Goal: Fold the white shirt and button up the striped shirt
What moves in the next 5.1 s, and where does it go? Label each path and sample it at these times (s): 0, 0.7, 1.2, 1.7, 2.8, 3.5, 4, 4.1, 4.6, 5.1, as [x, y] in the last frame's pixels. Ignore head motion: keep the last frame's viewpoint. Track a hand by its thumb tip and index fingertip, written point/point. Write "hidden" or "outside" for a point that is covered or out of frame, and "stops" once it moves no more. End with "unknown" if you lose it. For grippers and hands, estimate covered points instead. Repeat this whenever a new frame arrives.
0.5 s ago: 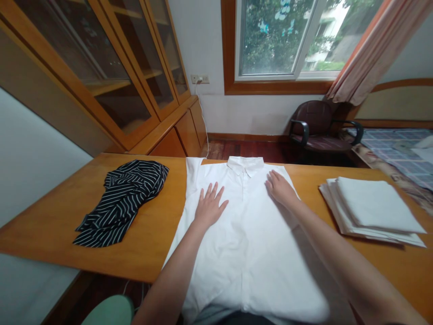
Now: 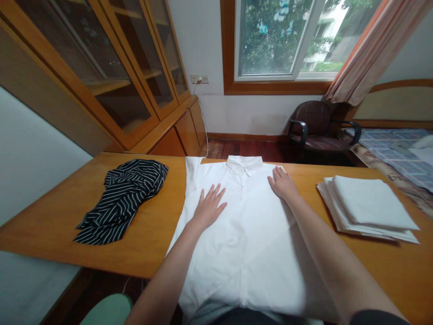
white collared shirt: [244, 228] [244, 228] [244, 228] [244, 228] [242, 229] [241, 237] [245, 241] stops
left hand: [226, 205]/[226, 190] [244, 251]/[248, 229] [238, 249]/[240, 226] [249, 235]/[249, 215] [196, 178]/[191, 174] [191, 202]/[190, 204] [197, 216]/[196, 222] [190, 200]/[195, 201] [181, 187]/[186, 184] [159, 184]/[159, 179]
right hand: [269, 177]/[273, 170] [277, 198]/[278, 187] [277, 193]/[277, 183] [255, 204]/[255, 192] [275, 195]/[273, 187] [276, 204]/[273, 194] [281, 207]/[276, 198] [280, 207]/[276, 197] [278, 203]/[276, 193] [279, 203]/[277, 193]

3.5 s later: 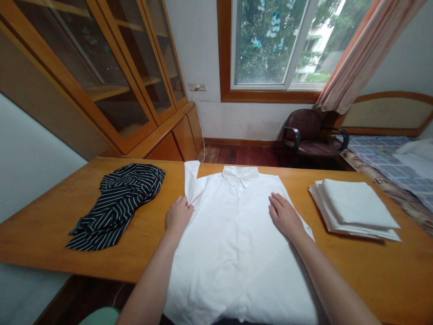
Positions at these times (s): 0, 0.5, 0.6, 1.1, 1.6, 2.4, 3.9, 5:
left hand: [188, 205]/[187, 208] [194, 218]/[193, 225] [187, 203]/[192, 204] [178, 191]/[183, 187] [157, 187]/[157, 183] unknown
right hand: [271, 206]/[268, 197] [275, 209]/[271, 200] [275, 209]/[271, 200] [273, 206]/[271, 195] [273, 205]/[272, 195] [229, 221]/[226, 206] [230, 206]/[226, 202] [247, 212]/[245, 204]

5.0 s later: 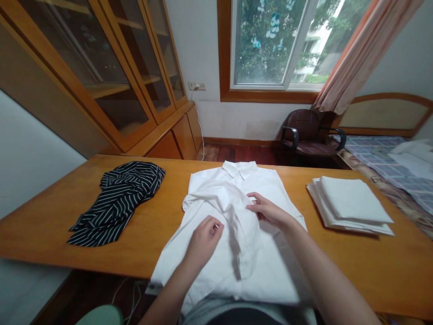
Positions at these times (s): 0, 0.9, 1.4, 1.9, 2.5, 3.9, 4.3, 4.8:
left hand: [222, 227]/[222, 231] [173, 195]/[176, 188] [174, 201]/[179, 195] [172, 204]/[176, 203] [172, 199]/[175, 198] [189, 177]/[191, 171] [187, 191]/[183, 185] [192, 187]/[194, 180]
right hand: [247, 207]/[245, 200] [252, 204]/[248, 193] [254, 213]/[251, 203] [261, 225]/[254, 208] [245, 202]/[241, 195] [238, 206]/[236, 195] unknown

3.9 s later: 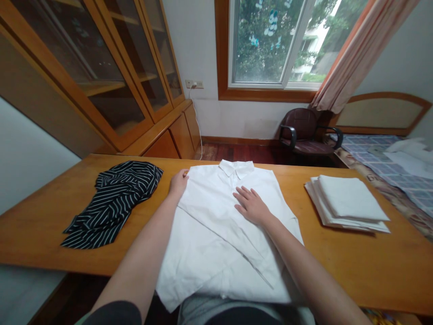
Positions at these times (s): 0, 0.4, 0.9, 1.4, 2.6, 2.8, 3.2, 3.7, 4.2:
left hand: [187, 176]/[188, 171] [185, 191]/[181, 185] [189, 187]/[191, 180] [204, 186]/[202, 176] [199, 187]/[202, 184] [210, 200]/[212, 191] [206, 193]/[204, 183] [198, 178]/[195, 170] [190, 178]/[192, 173]

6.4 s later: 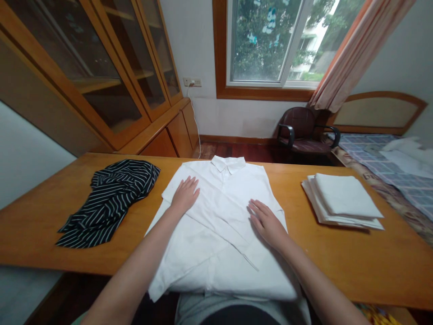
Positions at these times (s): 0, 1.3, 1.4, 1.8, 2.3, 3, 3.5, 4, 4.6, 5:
white collared shirt: [219, 225] [221, 226] [220, 226] [220, 226] [220, 227] [217, 226] [215, 225] [212, 224] stops
left hand: [197, 189]/[198, 181] [168, 195]/[171, 191] [166, 195]/[170, 191] [166, 196]/[173, 188] [168, 196]/[177, 187] [192, 181]/[189, 172] [199, 189]/[202, 182] [207, 196]/[208, 184] [204, 191]/[206, 183] [224, 208]/[231, 204]
right hand: [251, 217]/[246, 207] [255, 200]/[254, 199] [255, 201]/[255, 199] [255, 217]/[253, 211] [257, 224]/[251, 214] [257, 222]/[253, 214] [256, 216]/[252, 208] [251, 203]/[248, 199] [252, 236]/[251, 230] [263, 245]/[257, 239]

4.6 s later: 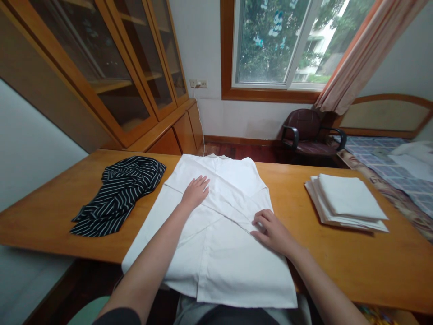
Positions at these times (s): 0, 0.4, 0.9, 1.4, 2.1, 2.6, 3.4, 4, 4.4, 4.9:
left hand: [207, 188]/[210, 181] [227, 204]/[234, 201] [249, 232]/[248, 225] [247, 219]/[246, 221] [245, 215]/[245, 216] [245, 213]/[245, 217] [247, 218]/[246, 215] [246, 213]/[246, 216] stops
right hand: [254, 233]/[253, 227] [264, 242]/[259, 235] [259, 221]/[256, 224] [262, 234]/[259, 229] [266, 230]/[255, 224] [254, 214]/[254, 212] [253, 218]/[251, 214] [252, 216]/[251, 217] stops

